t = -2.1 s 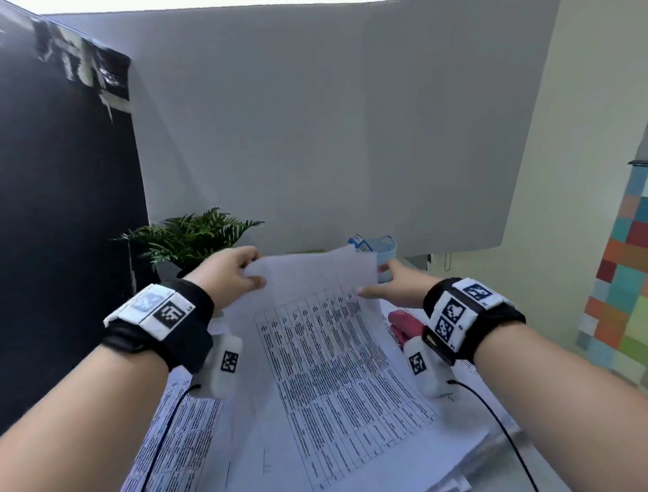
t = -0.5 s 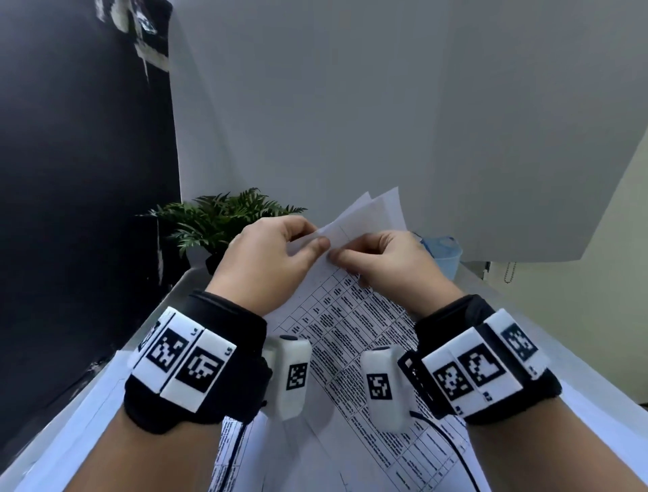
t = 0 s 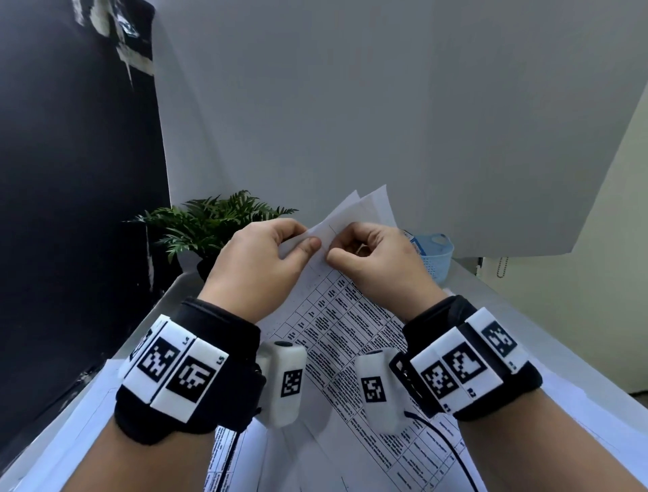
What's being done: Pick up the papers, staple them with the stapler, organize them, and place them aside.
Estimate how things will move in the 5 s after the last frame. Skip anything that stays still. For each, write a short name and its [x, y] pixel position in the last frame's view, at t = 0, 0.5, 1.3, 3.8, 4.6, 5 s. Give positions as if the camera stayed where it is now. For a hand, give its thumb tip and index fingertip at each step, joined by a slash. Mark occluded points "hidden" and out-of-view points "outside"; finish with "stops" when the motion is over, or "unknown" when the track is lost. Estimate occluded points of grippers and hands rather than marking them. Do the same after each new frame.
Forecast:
first set of printed sheets: [339, 345] [337, 355] [339, 353] [386, 368] [348, 363] [336, 354]
left hand: [320, 238]/[318, 246] [322, 242]/[318, 249] [310, 237]/[308, 247] [314, 250]/[305, 248] [295, 257]/[288, 266] [289, 240]/[290, 245]
right hand: [328, 252]/[331, 258] [326, 257]/[330, 261] [321, 258]/[324, 255] [542, 275]/[546, 245] [361, 228]/[357, 214] [334, 196]/[341, 197]

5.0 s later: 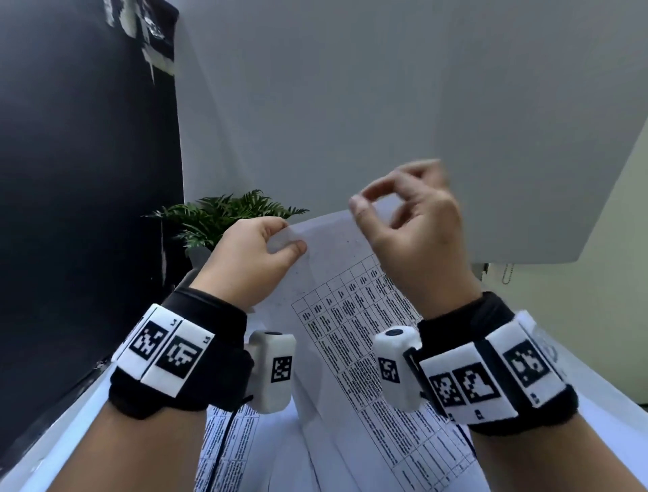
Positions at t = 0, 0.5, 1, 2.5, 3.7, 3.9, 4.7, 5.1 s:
first set of printed sheets: [349, 350] [353, 341] [354, 334] hidden hidden [382, 347] [375, 193] [370, 240]
left hand: [308, 238]/[308, 244] [325, 241]/[334, 236] [324, 232]/[333, 227] unknown
right hand: [354, 198]/[361, 198] [338, 249]/[340, 259] [333, 243]/[340, 248] unknown

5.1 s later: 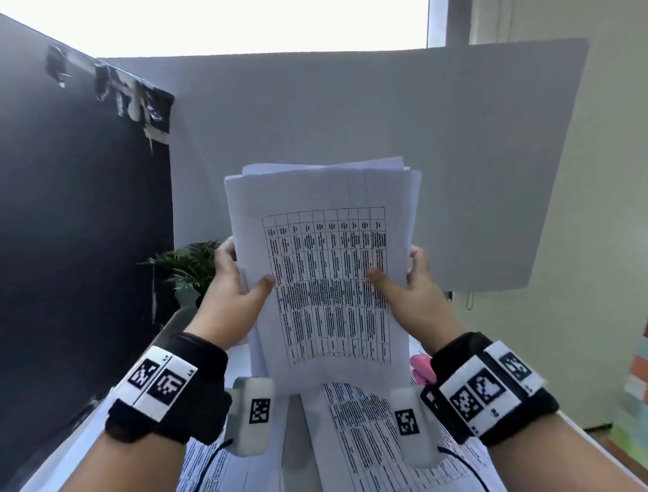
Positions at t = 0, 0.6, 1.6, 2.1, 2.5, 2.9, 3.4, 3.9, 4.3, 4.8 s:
first set of printed sheets: [324, 279] [308, 294] [308, 324] [321, 327] [316, 331] [318, 332] [316, 346] [298, 361] [293, 367] [297, 373]
pink stapler: [422, 368] [422, 368] [422, 368] [422, 368] [442, 393] [419, 349] [439, 276] [417, 261] [419, 270] [429, 255]
left hand: [274, 274]/[246, 236] [280, 236]/[282, 225] [223, 275]/[179, 245] [342, 255]/[345, 253] [329, 271]/[333, 270] [329, 271]/[334, 272] [341, 279]/[344, 280] [341, 281]/[347, 279] [341, 285]/[347, 283] [351, 297]/[352, 285]
right hand: [365, 265]/[391, 248] [373, 248]/[383, 244] [391, 281]/[390, 282] [369, 301]/[382, 290] [416, 377]/[429, 356] [413, 330]/[418, 326] [437, 239]/[431, 254] [426, 220]/[411, 238] [424, 228]/[407, 245] [430, 220]/[411, 238]

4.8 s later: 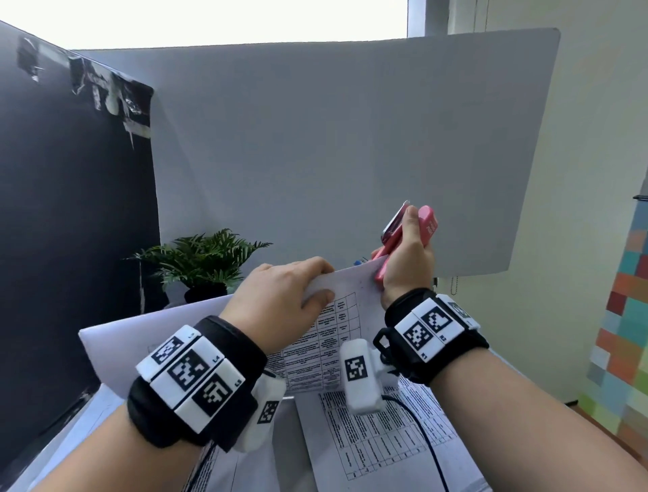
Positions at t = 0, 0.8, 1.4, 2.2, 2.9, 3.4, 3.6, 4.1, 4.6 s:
first set of printed sheets: [283, 355] [307, 274] [330, 328] stops
second set of printed sheets: [233, 469] [233, 469] [233, 469] [199, 421] [346, 405] [384, 455] [383, 451] [379, 452] [376, 445]
pink stapler: [404, 238] [415, 299] [430, 363] [358, 364] [415, 334] [381, 394] [376, 390] [360, 383] [359, 379]
left hand: [333, 281]/[335, 270] [227, 216]/[224, 219] [221, 377]/[223, 366] [234, 286]/[217, 289] [270, 292]/[270, 278] [317, 379]/[329, 336] [312, 391]/[320, 369] [311, 393]/[329, 373] [306, 389]/[331, 374]
right hand: [407, 206]/[390, 225] [405, 257]/[370, 281] [394, 332]/[410, 357] [337, 312]/[326, 355] [378, 277]/[380, 318] [346, 359]/[373, 364] [353, 372]/[371, 363] [338, 360]/[347, 345] [340, 361]/[351, 353]

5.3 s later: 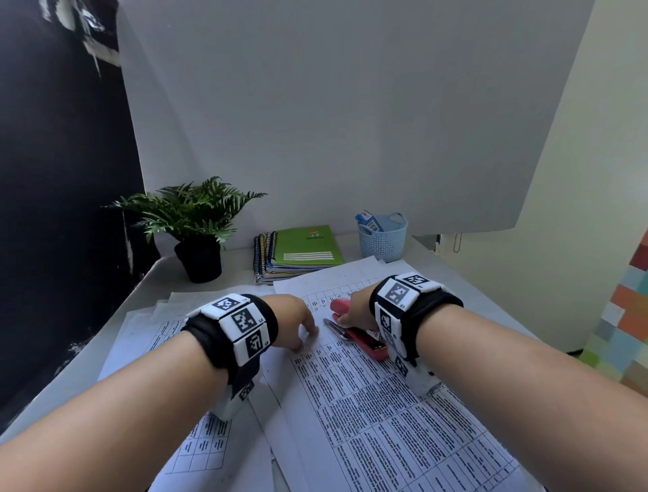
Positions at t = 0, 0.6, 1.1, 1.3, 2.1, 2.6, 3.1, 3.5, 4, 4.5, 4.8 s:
second set of printed sheets: [370, 401] [378, 420] [371, 421] [371, 418] [377, 402] [377, 402] [358, 372] [359, 321] [321, 296] [303, 291] [305, 288]
pink stapler: [356, 334] [329, 362] [321, 351] [326, 350] [356, 347] [426, 330] hidden hidden hidden hidden hidden
left hand: [304, 343]/[322, 327] [277, 365]/[298, 345] [277, 364]/[299, 347] [279, 363]/[299, 346] [290, 355]/[285, 321] [290, 352]/[280, 314] [282, 255]/[270, 251] [282, 236]/[276, 233] [280, 220]/[280, 228] [288, 229]/[290, 231] [290, 230]/[292, 230]
right hand: [340, 312]/[354, 306] [311, 338]/[319, 325] [312, 344]/[316, 330] [315, 331]/[326, 321] [337, 320]/[348, 307] [404, 298]/[415, 285] [353, 258]/[394, 218] [350, 206]/[357, 185] [327, 206]/[335, 210] [299, 236]/[301, 239] [300, 239]/[303, 243]

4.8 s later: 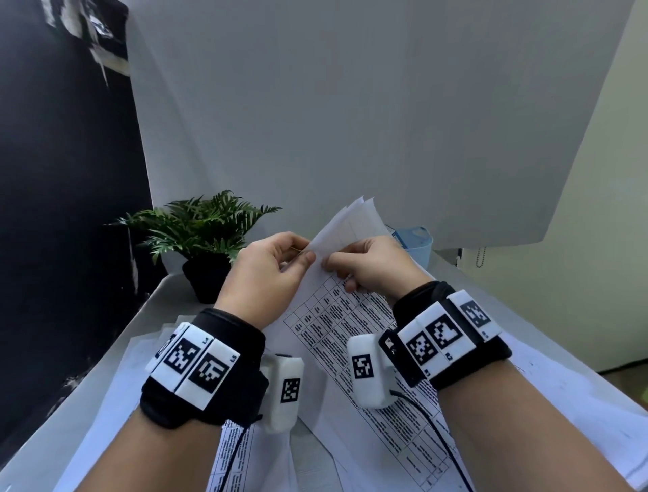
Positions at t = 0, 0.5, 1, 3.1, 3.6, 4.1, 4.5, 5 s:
second set of printed sheets: [336, 325] [359, 314] [346, 315] hidden [408, 359] [343, 351] [337, 309] [352, 311]
left hand: [314, 252]/[315, 252] [302, 242]/[304, 245] [288, 235]/[291, 240] unknown
right hand: [324, 261]/[327, 266] [317, 251]/[320, 255] [309, 244]/[309, 245] unknown

